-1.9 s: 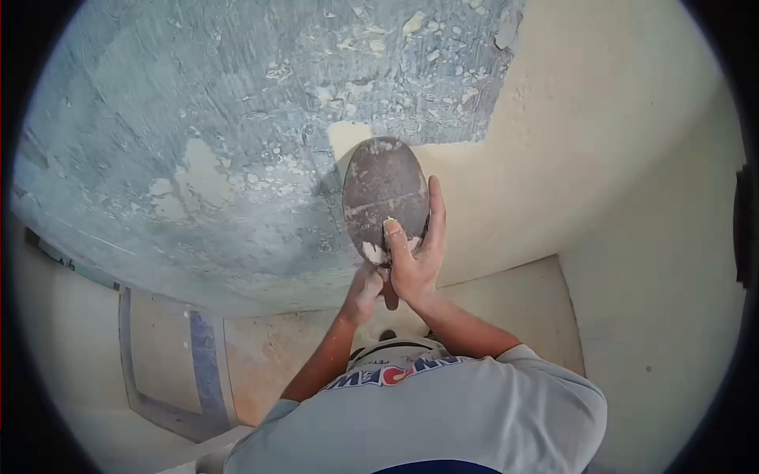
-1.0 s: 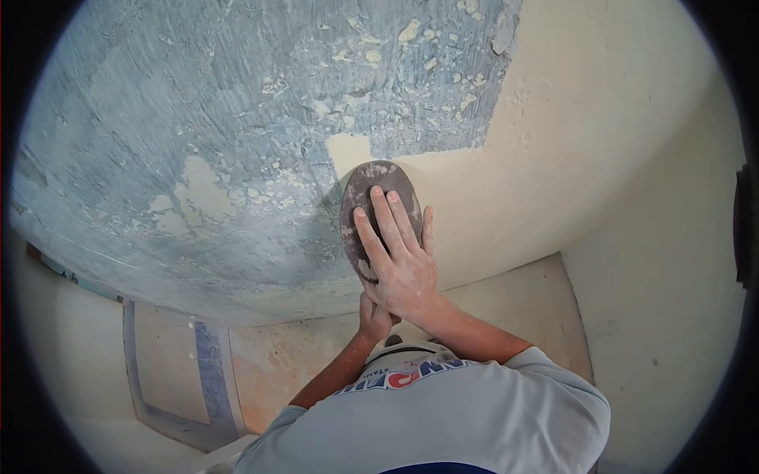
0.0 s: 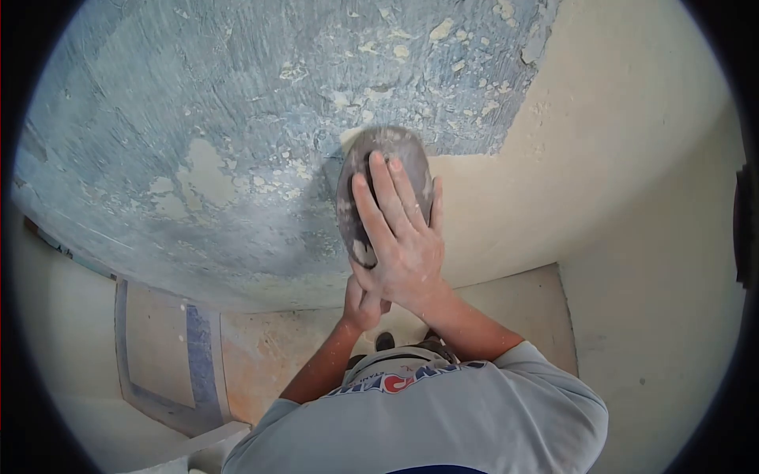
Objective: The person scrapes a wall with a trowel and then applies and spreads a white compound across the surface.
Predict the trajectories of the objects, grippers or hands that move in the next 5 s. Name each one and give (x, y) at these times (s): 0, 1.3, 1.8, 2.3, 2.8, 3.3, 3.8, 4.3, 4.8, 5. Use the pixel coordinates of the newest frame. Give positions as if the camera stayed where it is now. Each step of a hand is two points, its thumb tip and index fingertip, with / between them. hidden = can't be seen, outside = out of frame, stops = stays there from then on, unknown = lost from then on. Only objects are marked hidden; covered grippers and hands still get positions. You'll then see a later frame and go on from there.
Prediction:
oval metal trowel with wooden handle: (384, 199) (380, 197) (377, 228) (377, 224) (378, 222) (375, 211) (375, 223) (371, 202) (374, 232) (381, 232)
left hand: (383, 278)/(371, 239) (379, 275)/(365, 235) (380, 293)/(364, 257) (378, 288)/(380, 263) (382, 288)/(366, 249) (374, 284)/(364, 249) (378, 286)/(367, 248) (375, 284)/(373, 250) (376, 292)/(370, 259) (381, 294)/(377, 261)
right hand: (362, 254)/(361, 181) (361, 255)/(360, 180) (362, 279)/(363, 216) (361, 272)/(358, 210) (362, 268)/(359, 208) (358, 265)/(354, 195) (357, 264)/(351, 203) (354, 259)/(349, 190) (359, 274)/(354, 216) (368, 277)/(367, 222)

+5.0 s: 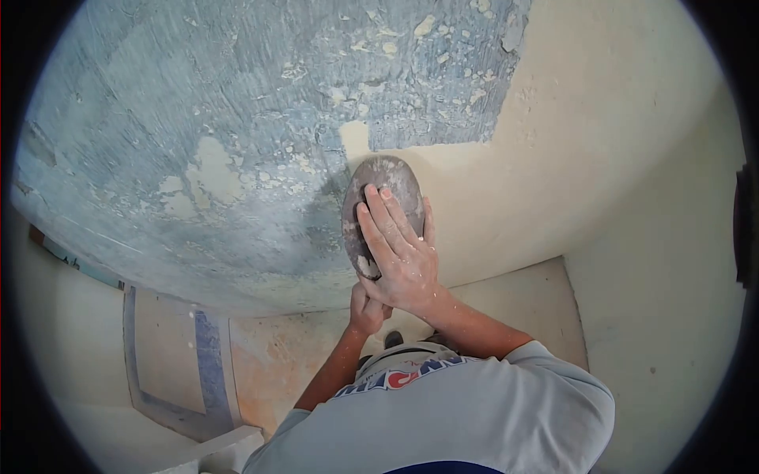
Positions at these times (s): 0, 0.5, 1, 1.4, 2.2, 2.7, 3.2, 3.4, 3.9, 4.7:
oval metal trowel with wooden handle: (382, 220) (390, 206) (388, 194) (388, 208) (373, 216) (371, 211) (368, 204) (368, 211) (367, 199) (366, 217)
left hand: (385, 282)/(381, 251) (389, 259)/(387, 231) (392, 268)/(388, 235) (389, 273)/(397, 266) (383, 276)/(371, 248) (381, 270)/(364, 236) (379, 268)/(360, 230) (381, 270)/(362, 233) (376, 267)/(373, 236) (369, 267)/(369, 239)
right hand: (371, 263)/(367, 208) (376, 247)/(372, 193) (375, 240)/(368, 181) (373, 251)/(369, 191) (362, 260)/(351, 208) (361, 251)/(348, 199) (357, 251)/(343, 193) (357, 253)/(343, 200) (359, 250)/(346, 193) (357, 256)/(345, 208)

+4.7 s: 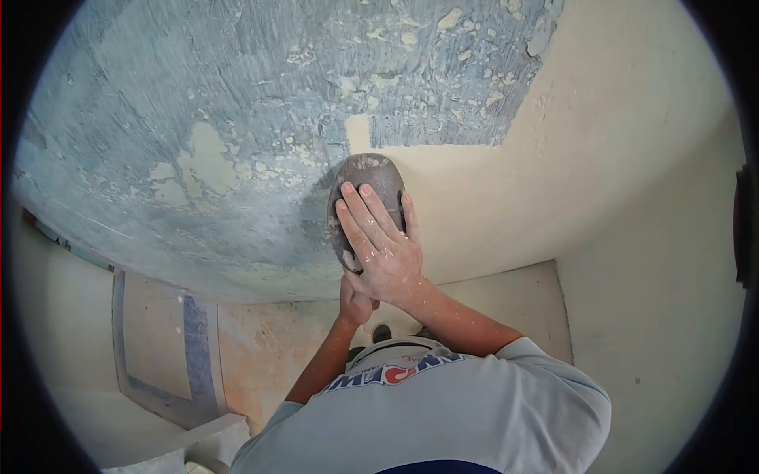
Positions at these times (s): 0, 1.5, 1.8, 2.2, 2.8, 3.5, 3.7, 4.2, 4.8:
oval metal trowel with wooden handle: (366, 216) (364, 211) (363, 184) (358, 187) (352, 187) (359, 182) (361, 192) (358, 216) (355, 212)
left hand: (366, 267)/(368, 237) (373, 269)/(364, 236) (368, 263)/(369, 229) (361, 253)/(370, 220) (360, 262)/(360, 231) (357, 253)/(363, 226) (368, 263)/(361, 229) (356, 267)/(353, 237) (358, 263)/(359, 235)
right hand: (355, 256)/(346, 206) (352, 255)/(342, 204) (348, 235)/(337, 177) (344, 236)/(332, 179) (342, 240)/(328, 179) (345, 236)/(333, 169) (346, 244)/(336, 179) (347, 257)/(336, 207) unknown

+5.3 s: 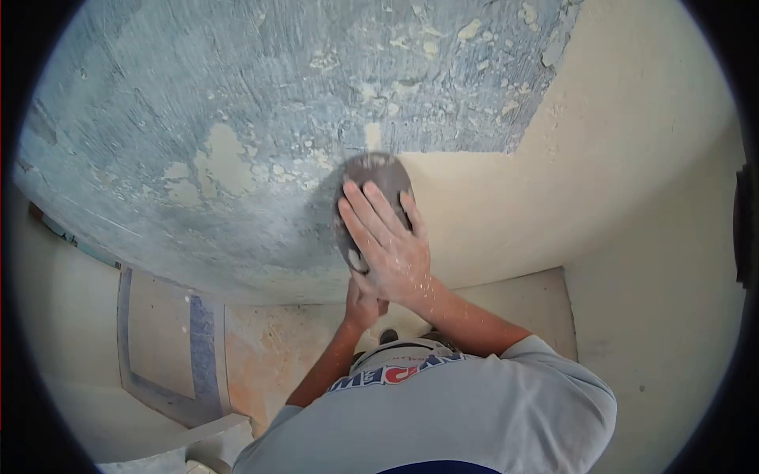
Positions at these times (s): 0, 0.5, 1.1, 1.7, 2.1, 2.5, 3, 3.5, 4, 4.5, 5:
oval metal trowel with wooden handle: (374, 216) (371, 195) (366, 206) (363, 210) (358, 215) (370, 211) (396, 239) (501, 330) (541, 341) (518, 288) (510, 247)
left hand: (376, 268)/(370, 234) (369, 263)/(374, 238) (369, 268)/(365, 233) (359, 269)/(355, 235) (370, 276)/(363, 241) (380, 271)/(388, 252) (395, 295)/(396, 313) (479, 373)/(462, 379) (527, 387)/(514, 396) (451, 347)/(453, 354) (501, 255)/(502, 246)
right hand: (360, 255)/(349, 207) (354, 249)/(344, 182) (353, 257)/(341, 195) (351, 261)/(338, 202) (352, 261)/(337, 206) (361, 256)/(348, 202) (396, 303)/(378, 239) (537, 372)/(552, 350) (542, 367)/(531, 360) (519, 304)/(512, 304) (512, 271)/(549, 232)

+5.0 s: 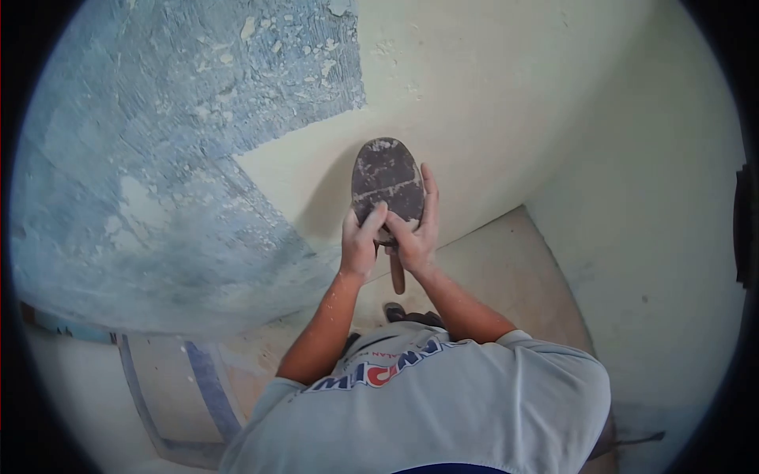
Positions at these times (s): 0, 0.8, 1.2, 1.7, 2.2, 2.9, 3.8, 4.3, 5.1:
oval metal trowel with wooden handle: (388, 196) (386, 173) (385, 172) (385, 158) (385, 160) (380, 145) (384, 170) (380, 171) (374, 159)
left hand: (381, 207)/(385, 197) (374, 179)/(380, 180) (375, 176)/(379, 176) (375, 167)/(379, 166) (374, 164)/(376, 164) (372, 155)/(377, 158) (375, 168)/(361, 155) (369, 173)/(364, 162) (365, 160)/(362, 153)
right hand: (393, 217)/(426, 168) (395, 193)/(414, 154) (393, 195)/(415, 154) (393, 183)/(415, 140) (392, 180)/(414, 137) (389, 169)/(413, 128) (391, 168)/(402, 132) (388, 168)/(391, 140) (382, 160)/(386, 131)

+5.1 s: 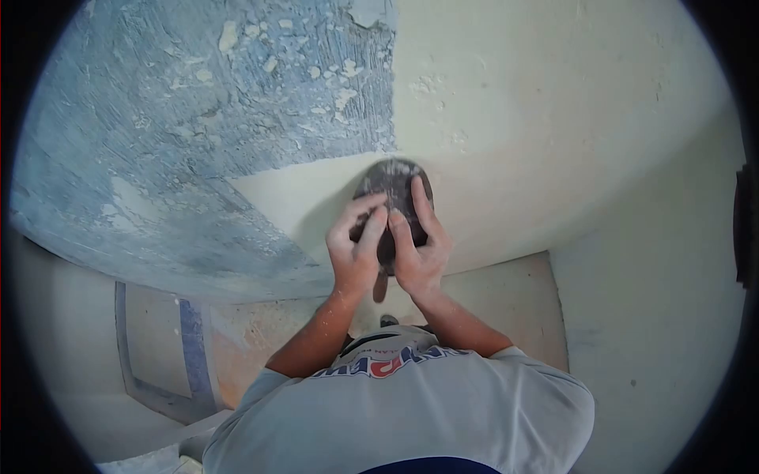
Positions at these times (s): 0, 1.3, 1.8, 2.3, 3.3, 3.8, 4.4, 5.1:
oval metal trowel with wooden handle: (391, 214) (388, 220) (388, 227) (387, 210) (390, 234) (388, 229) (384, 224) (383, 220)
left hand: (380, 213)/(380, 201) (375, 216)/(375, 207) (375, 220)/(375, 212) (372, 214)/(374, 207) (383, 232)/(377, 217) (377, 227)/(374, 224) (374, 223)/(371, 221) (372, 219)/(370, 218)
right hand: (400, 219)/(414, 183) (398, 222)/(417, 179) (398, 227)/(416, 187) (395, 215)/(413, 173) (401, 235)/(426, 193) (398, 232)/(426, 192) (395, 225)/(429, 184) (393, 221)/(405, 188)

